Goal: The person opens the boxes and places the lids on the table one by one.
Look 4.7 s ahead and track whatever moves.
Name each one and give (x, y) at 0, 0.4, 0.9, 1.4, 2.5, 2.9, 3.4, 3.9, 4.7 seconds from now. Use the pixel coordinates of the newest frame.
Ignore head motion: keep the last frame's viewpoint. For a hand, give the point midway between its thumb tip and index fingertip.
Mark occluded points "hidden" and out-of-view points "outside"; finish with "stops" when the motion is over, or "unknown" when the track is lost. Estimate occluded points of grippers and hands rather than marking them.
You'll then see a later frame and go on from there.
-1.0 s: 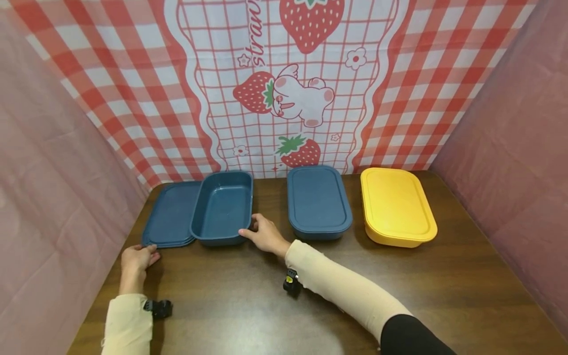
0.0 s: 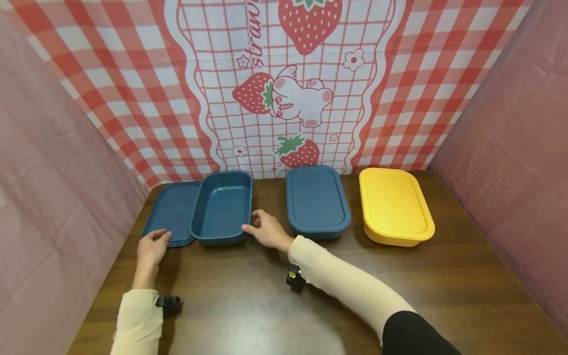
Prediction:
left hand: (174, 231) (177, 225) (181, 217) (191, 210) (227, 204) (242, 202) (257, 204) (274, 205) (289, 213)
right hand: (253, 220) (253, 219) (255, 215) (255, 212) (275, 207) (284, 203) (296, 201) (310, 201) (334, 204)

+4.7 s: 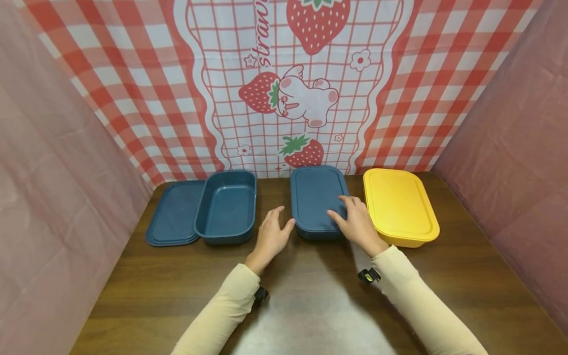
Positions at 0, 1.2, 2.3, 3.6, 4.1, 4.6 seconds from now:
blue plastic lid: (321, 198) (320, 198) (324, 199) (333, 198) stops
blue plastic box: (321, 208) (320, 208) (324, 208) (333, 208) stops
left hand: (294, 212) (301, 215) (304, 215) (316, 219) (317, 219) (315, 215)
right hand: (339, 204) (349, 210) (353, 213) (364, 212) stops

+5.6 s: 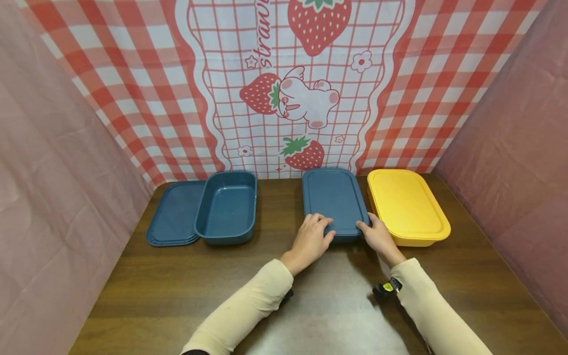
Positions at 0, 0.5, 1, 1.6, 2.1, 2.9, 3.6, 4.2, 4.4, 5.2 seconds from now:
blue plastic lid: (334, 201) (334, 201) (334, 201) (334, 200) (334, 200) (335, 200) (335, 195) (334, 191) (333, 189) (327, 183)

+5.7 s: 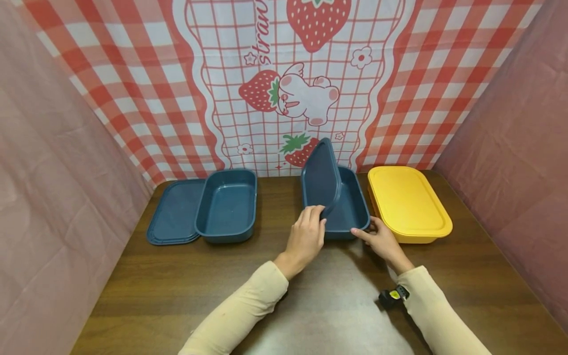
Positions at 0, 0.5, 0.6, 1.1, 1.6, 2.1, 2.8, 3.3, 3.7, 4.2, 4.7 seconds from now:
blue plastic lid: (321, 178) (321, 179) (321, 178) (319, 179) (312, 185) (309, 188) (302, 193) (298, 195) (298, 196) stops
left hand: (330, 213) (329, 214) (329, 215) (327, 214) (320, 216) (316, 216) (309, 219) (305, 221) (304, 223) (304, 226) (301, 228)

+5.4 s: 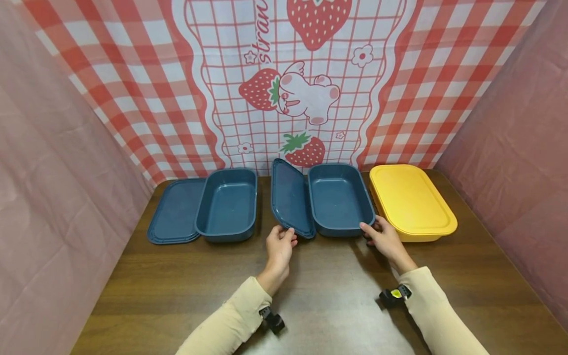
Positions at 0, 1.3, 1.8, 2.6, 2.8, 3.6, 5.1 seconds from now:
left hand: (297, 226) (290, 231) (290, 230) (286, 231) (286, 233) (294, 230) (320, 211)

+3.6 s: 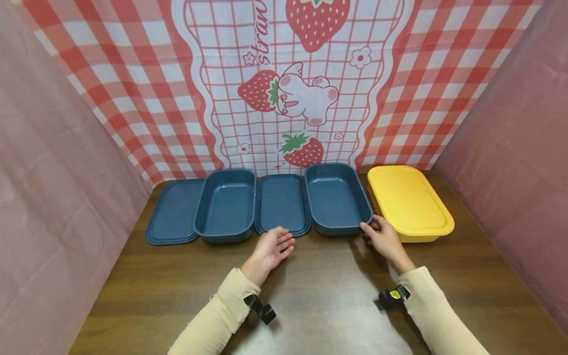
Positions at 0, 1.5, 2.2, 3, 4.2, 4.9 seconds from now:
left hand: (293, 231) (318, 212) (347, 214) (376, 219) (391, 227) (393, 224)
right hand: (369, 218) (372, 220) (393, 209) (410, 205) (447, 208) (449, 213)

